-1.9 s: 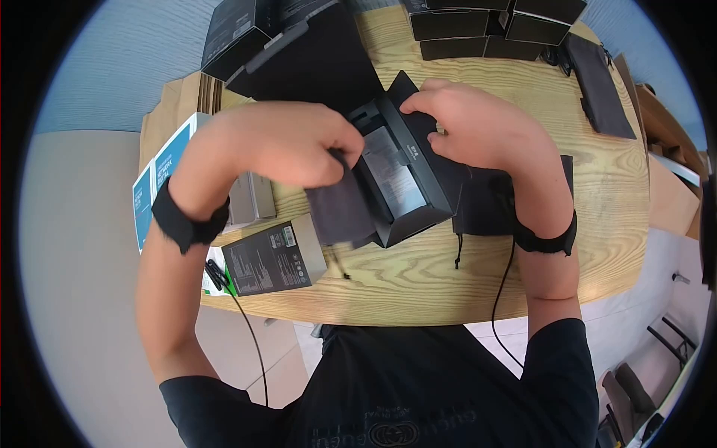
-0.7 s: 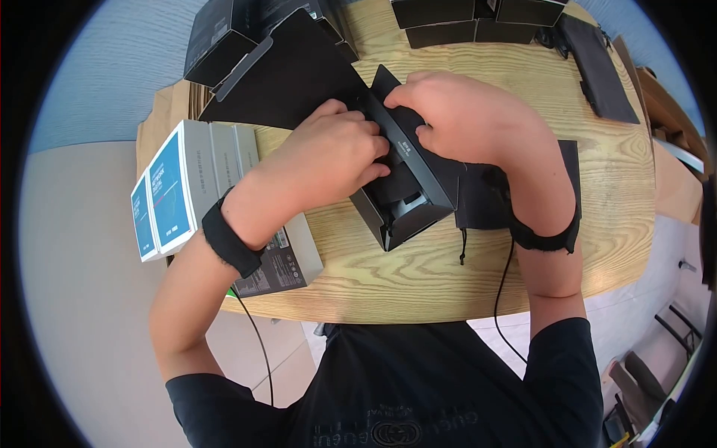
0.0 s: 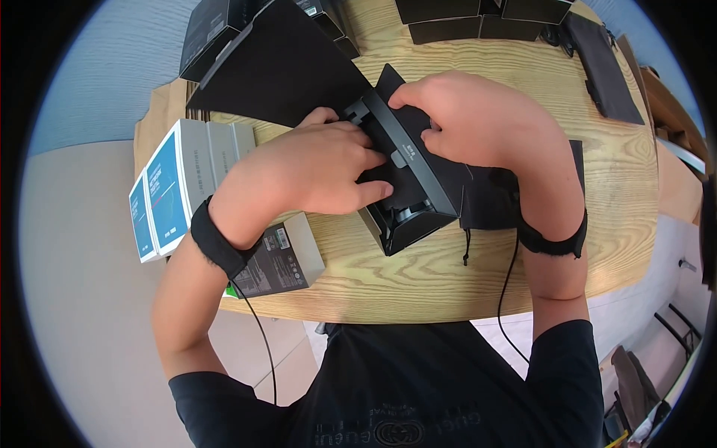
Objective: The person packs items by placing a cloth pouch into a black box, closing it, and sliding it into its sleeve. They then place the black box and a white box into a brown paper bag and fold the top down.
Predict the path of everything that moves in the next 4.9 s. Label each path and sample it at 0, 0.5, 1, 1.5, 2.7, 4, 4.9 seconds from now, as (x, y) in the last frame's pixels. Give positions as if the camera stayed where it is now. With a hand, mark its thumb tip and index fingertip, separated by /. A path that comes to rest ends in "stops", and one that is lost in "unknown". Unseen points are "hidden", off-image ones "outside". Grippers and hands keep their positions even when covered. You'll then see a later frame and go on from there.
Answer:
dark gray drawstring pouch: (394, 184) (393, 177) (393, 180) hidden (372, 171) hidden hidden
black box with robot drawing: (400, 170) (401, 171) (402, 170) (385, 170) (375, 182) (370, 184) (352, 209)
left hand: (375, 184)/(369, 165) (380, 237)/(374, 209) (359, 183)/(361, 142) (365, 228)/(375, 169) (351, 237)/(346, 219) (356, 227)/(357, 189) (371, 241)/(354, 209)
right hand: (437, 131)/(408, 105) (439, 130)/(408, 102) (430, 136)/(403, 93) (413, 170)/(382, 109) (393, 163)/(393, 124) (407, 167)/(380, 125) (393, 213)/(337, 119)

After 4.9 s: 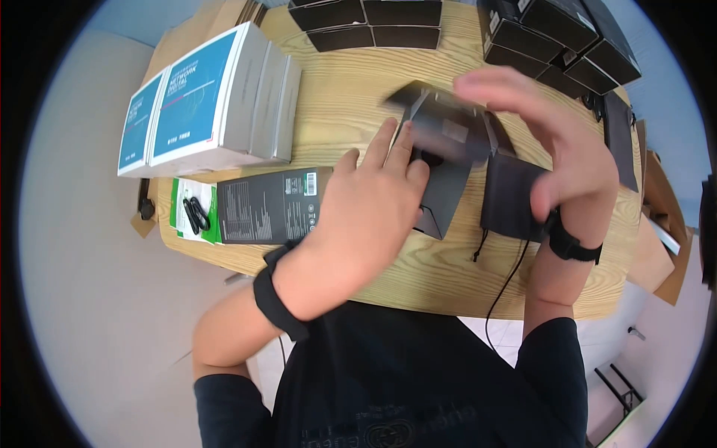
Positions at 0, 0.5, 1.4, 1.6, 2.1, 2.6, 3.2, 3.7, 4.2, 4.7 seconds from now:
black box with robot drawing: (437, 168) (411, 161) (403, 162) (405, 161) (411, 166) (382, 191) (376, 198) (385, 212) (381, 219) (375, 241)
dark printed box sleeve: (272, 206) (272, 206) (272, 206) (272, 206) (272, 206) (268, 216) (288, 244) (297, 251) (292, 251) (331, 245)
left hand: (415, 210)/(416, 173) (355, 316)/(354, 287) (367, 292)/(367, 269) (368, 293)/(368, 270) (322, 304)/(323, 282) (260, 270)/(249, 221) (269, 283)/(254, 239) (276, 289)/(269, 247) (273, 285)/(263, 245) (309, 284)/(306, 235)
right hand: (519, 174)/(486, 89) (412, 234)/(392, 179) (420, 234)/(388, 189) (425, 234)/(391, 191) (397, 248)/(397, 188) (410, 257)/(395, 220) (388, 234)/(392, 185) (397, 230)/(411, 179) (395, 234)/(425, 181) (348, 274)/(362, 217)

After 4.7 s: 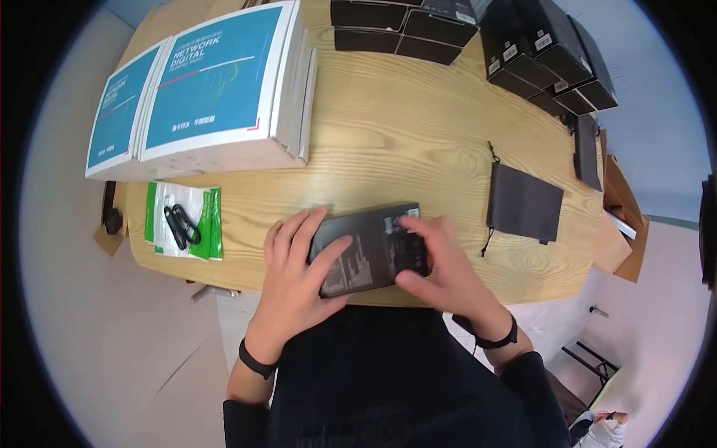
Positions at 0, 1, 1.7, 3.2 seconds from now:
dark printed box sleeve: (364, 251) (387, 247) (420, 181) outside
left hand: (340, 295)/(347, 242) (370, 305)/(352, 230) (481, 44)/outside outside
right hand: (396, 279)/(405, 222) (424, 268)/(431, 219) (403, 253)/(436, 192) outside

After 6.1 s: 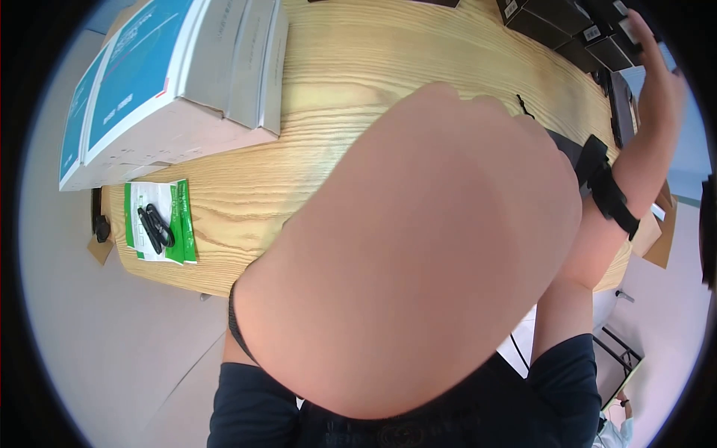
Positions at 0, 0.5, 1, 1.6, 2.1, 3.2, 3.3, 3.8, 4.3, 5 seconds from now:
dark printed box sleeve: (627, 25) (476, 219) (407, 231) (412, 245) (411, 251) (283, 245) (275, 241) (246, 231) stops
black box with robot drawing: hidden hidden hidden hidden hidden (436, 202) (434, 202) (435, 202) (467, 207) (472, 230)
left hand: (463, 238)/(475, 210) (330, 323)/(315, 283) (326, 292)/(303, 228) (343, 316)/(350, 250) (336, 304)/(348, 266) (258, 302)/(235, 216) (243, 299)/(223, 214) (399, 320)/(401, 208) (448, 260)/(505, 161) (249, 303)/(228, 266)

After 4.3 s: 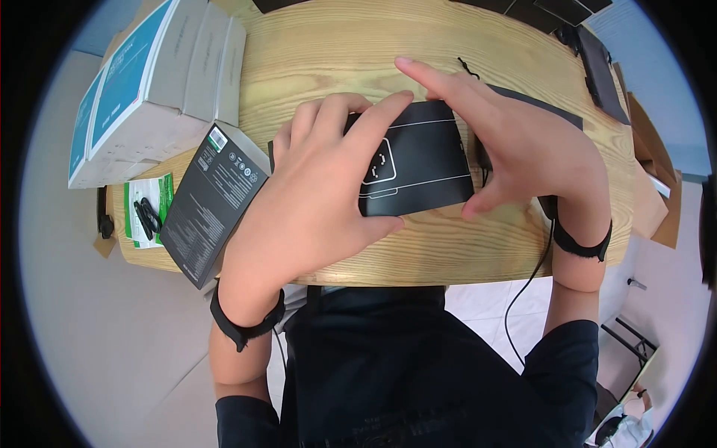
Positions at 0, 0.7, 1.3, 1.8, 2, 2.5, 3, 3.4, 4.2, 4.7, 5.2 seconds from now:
black box with robot drawing: (387, 159) (375, 172) (389, 163) (372, 147) (356, 136) (345, 121) stops
dark gray drawstring pouch: (543, 109) (543, 109) (543, 109) (543, 109) (543, 109) (543, 109) (543, 109) (543, 109) (540, 127) (505, 146) (439, 185)
coiled black cable: hidden hidden (575, 28) (575, 28) (575, 28) (575, 28) (568, 33) (577, 34) (273, 307) (235, 323) (437, 352)
left hand: (376, 216)/(405, 102) (193, 252)/(182, 224) (349, 249)/(361, 182) (317, 209)/(312, 175) (294, 196)/(309, 152) (341, 247)/(354, 201) (342, 245)/(356, 210) (338, 250)/(351, 213) (324, 304)/(329, 244) (334, 346)/(326, 261) (412, 329)/(460, 274)
right hand: (479, 202)/(408, 68) (442, 182)/(413, 111) (466, 211)/(464, 142) (449, 192)/(445, 150) (436, 186)/(439, 132) (592, 85)/(596, 74) (555, 38)/(564, 41) (576, 42)/(582, 48) (479, 139)/(502, 122) (521, 177)/(530, 183) (468, 252)/(470, 255)

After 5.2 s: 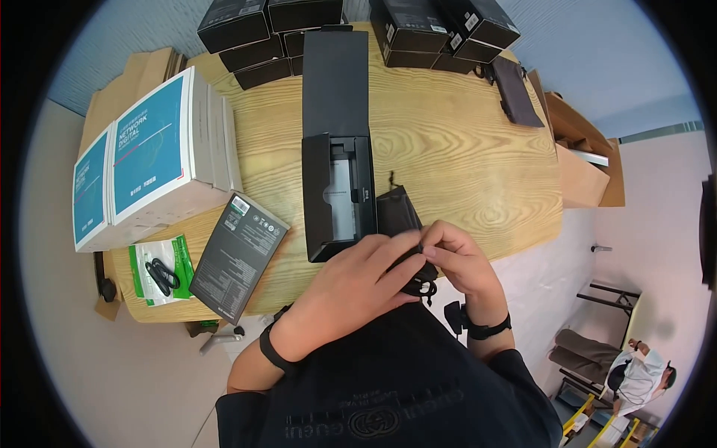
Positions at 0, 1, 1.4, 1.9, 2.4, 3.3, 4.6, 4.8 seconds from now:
dark gray drawstring pouch: (400, 218) (410, 224) (410, 226) (407, 232) (408, 229) (437, 258) (393, 271) (395, 263)
coiled black cable: (419, 287) (407, 263) (407, 267) (400, 253) hidden hidden hidden hidden
left hand: (404, 301)/(421, 260) (399, 275)/(384, 251) (402, 277)/(397, 241) (392, 258)/(396, 232) (384, 260)/(402, 214) (387, 300)/(383, 275) (392, 317)/(402, 276) (391, 321)/(398, 275)
right hand: (424, 251)/(425, 253) (419, 255)/(424, 249) (410, 262)/(416, 254) (405, 267)/(416, 246) (408, 266)/(415, 256) (540, 255)/(485, 218) (407, 302)/(416, 287) (405, 307)/(412, 288)

